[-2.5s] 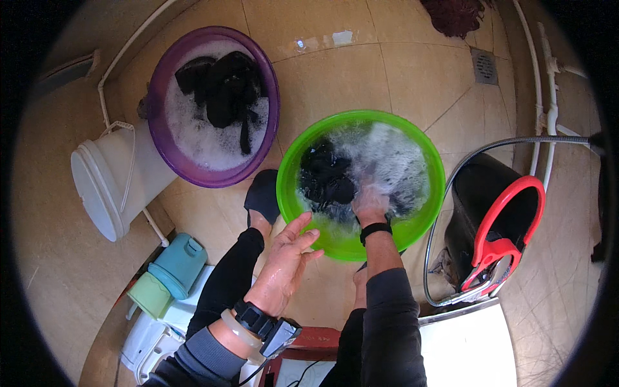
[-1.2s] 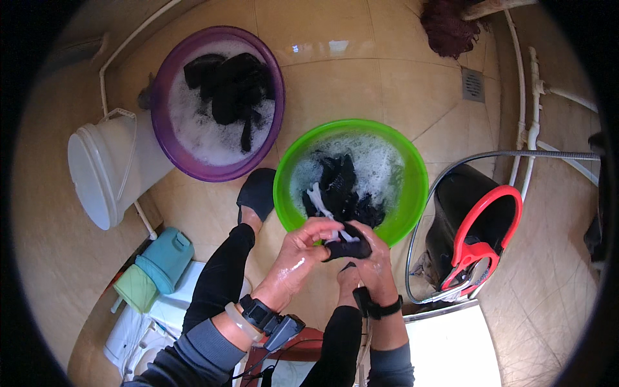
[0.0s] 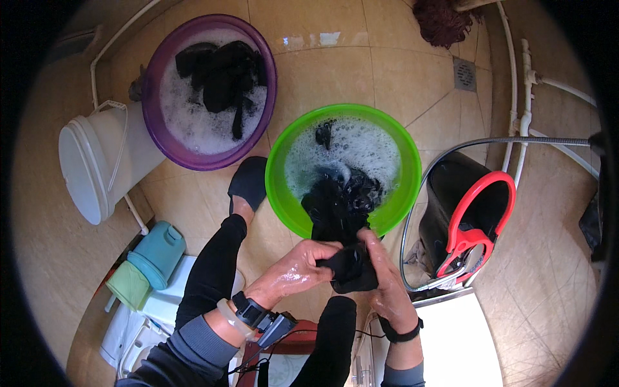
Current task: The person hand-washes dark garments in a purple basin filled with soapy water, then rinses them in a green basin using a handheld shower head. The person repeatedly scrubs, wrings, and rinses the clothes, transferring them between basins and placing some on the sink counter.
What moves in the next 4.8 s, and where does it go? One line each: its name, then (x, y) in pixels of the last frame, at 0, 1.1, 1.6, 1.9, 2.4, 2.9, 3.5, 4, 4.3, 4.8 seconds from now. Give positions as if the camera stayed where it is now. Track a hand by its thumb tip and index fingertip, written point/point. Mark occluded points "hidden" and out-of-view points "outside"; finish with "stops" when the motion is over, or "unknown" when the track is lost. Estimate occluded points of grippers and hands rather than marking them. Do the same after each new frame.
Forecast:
wet black garment with white label: (342, 224) (367, 243) (338, 204) (334, 194) (323, 181) (338, 211) (346, 183) (341, 170) (354, 215) (342, 179)
left hand: (331, 276)/(344, 268) (341, 317)/(354, 297) (329, 261)/(337, 239) (333, 286)/(345, 257) (310, 244)/(312, 222) (323, 214)/(312, 191) (322, 216)/(313, 203) (316, 214)/(313, 204) (327, 219)/(330, 202) (315, 218)/(304, 202)
right hand: (353, 285)/(360, 250) (382, 284)/(375, 251) (346, 280)/(361, 233) (340, 241)/(360, 205) (345, 190)/(341, 166) (335, 285)/(319, 267) (361, 209)/(366, 175) (352, 202)/(354, 176) (322, 291)/(329, 262) (360, 198)/(366, 164)

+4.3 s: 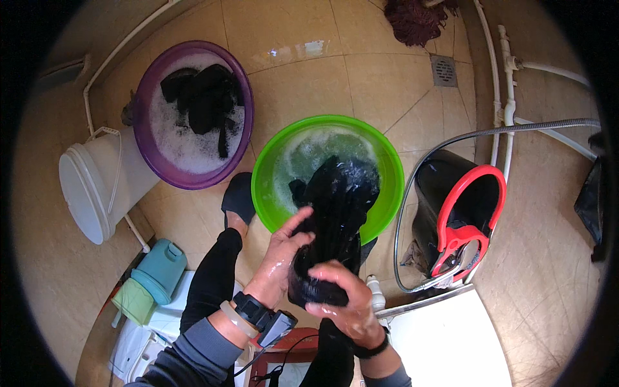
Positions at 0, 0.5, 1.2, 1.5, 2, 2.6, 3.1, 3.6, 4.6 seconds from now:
wet black garment with white label: (336, 223) (329, 188) (337, 251) (332, 274) (333, 230) (327, 229) (325, 199) (333, 189) (319, 175)
chrome handheld shower head: (468, 255) (468, 255) (468, 255) (468, 255) (468, 255) (465, 254) (357, 235) (342, 239) (332, 222)
left hand: (310, 228)/(314, 211) (300, 228)/(292, 213) (297, 232)/(334, 234) (309, 235)/(336, 243) (314, 253)/(325, 246) (311, 249)/(318, 245) (313, 237)/(325, 239) (325, 245)/(329, 228) (326, 234)/(330, 225)
right hand: (308, 297)/(312, 269) (348, 205)/(351, 171) (341, 361)/(368, 325) outside/(341, 381) (381, 269)/(412, 237) (441, 267)/(444, 265) (355, 305)/(375, 280) (326, 305)/(354, 260) unknown

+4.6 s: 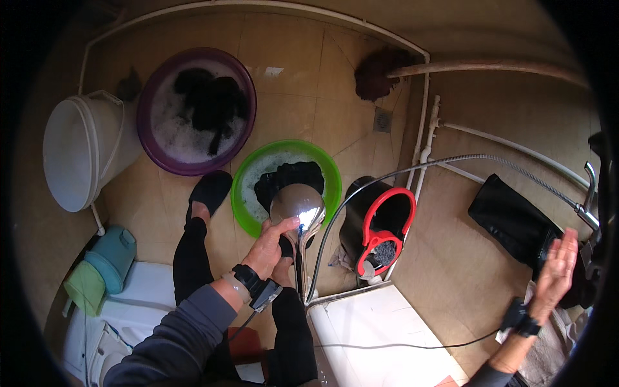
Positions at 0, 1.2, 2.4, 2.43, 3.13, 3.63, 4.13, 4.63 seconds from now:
wet black garment with white label: (288, 180) (289, 204) (295, 191) (295, 192) (306, 211) (284, 210) (294, 218) (292, 210)
chrome handheld shower head: (298, 211) (329, 239) (314, 245) (314, 245) (341, 237) (330, 245) (345, 236) (328, 218)
left hand: (291, 221)/(289, 217) (275, 208)/(295, 208) (294, 220)/(299, 223) (294, 220)/(299, 223) (307, 231)/(306, 224) (264, 213)/(290, 211) (274, 225)/(294, 227) (294, 227)/(304, 227)
right hand: (566, 256)/(569, 235) (316, 285)/(320, 278) (310, 288)/(318, 284) (310, 288)/(318, 284) (325, 277)/(327, 272) (317, 282)/(314, 278) (341, 257)/(323, 261) (324, 255)/(325, 260)

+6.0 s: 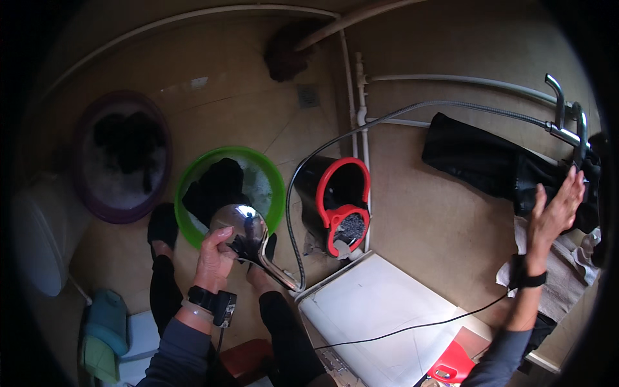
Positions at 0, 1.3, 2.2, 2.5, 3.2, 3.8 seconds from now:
wet black garment with white label: (215, 192) (228, 224) (252, 239) (246, 236) (267, 251) (267, 255)
chrome handheld shower head: (240, 230) (366, 218) (358, 211) stops
left hand: (226, 232)/(226, 228) (211, 233)/(227, 227) (255, 263)/(253, 250) (249, 259)/(245, 235) (245, 255)/(260, 251) (260, 245)/(258, 231)
right hand: (535, 178)/(568, 163) (349, 236)/(356, 233) (271, 245)/(278, 208) (262, 245)/(255, 223) (287, 220)/(277, 206) (259, 247)/(263, 234)

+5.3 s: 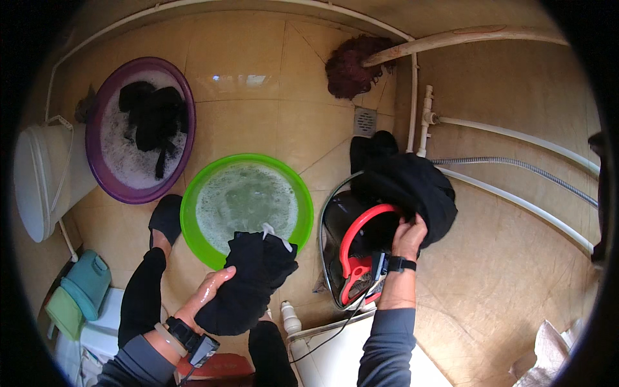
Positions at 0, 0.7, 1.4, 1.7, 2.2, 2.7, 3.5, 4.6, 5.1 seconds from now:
wet black garment with white label: (248, 281) (186, 318) hidden hidden hidden hidden hidden hidden hidden
long black trousers: (406, 189) (506, 344) hidden hidden hidden hidden hidden outside outside
left hand: (232, 267)/(251, 277) (149, 303)/(199, 313) unknown
right hand: (419, 210)/(417, 200) outside/(499, 355) outside unknown

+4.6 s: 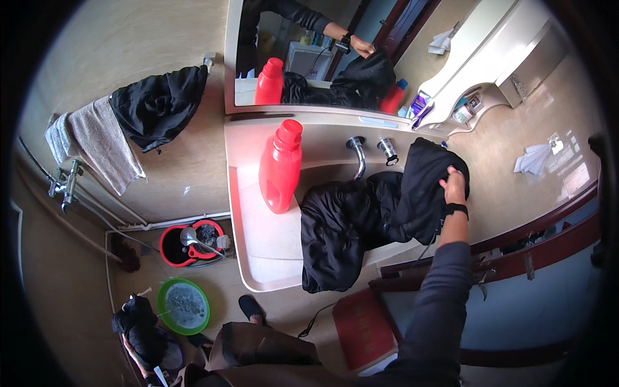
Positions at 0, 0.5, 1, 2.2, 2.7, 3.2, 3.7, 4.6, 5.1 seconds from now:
wet black garment with white label: (141, 331) (145, 333) (142, 331) (133, 331) (119, 328) (118, 329) (126, 324) (85, 343) (108, 311)
long black trousers: (426, 192) (398, 207) (398, 207) (398, 207) (398, 207) (398, 207) (398, 207) (398, 207) hidden
left hand: (145, 324)/(148, 317) (128, 329)/(137, 321) (128, 341)/(137, 328) (116, 320)/(124, 315) (116, 327)/(122, 318) (108, 339)/(106, 328) (107, 333)/(100, 321) (91, 333)/(78, 321) (90, 331)/(69, 307)
right hand: (448, 164)/(445, 166) (354, 215)/(358, 201) (142, 286)/(133, 296) (103, 311)/(104, 308) (92, 310)/(90, 300) (110, 301)/(109, 297) (128, 308)/(128, 310) (144, 328)/(112, 296) (111, 311)/(99, 292)

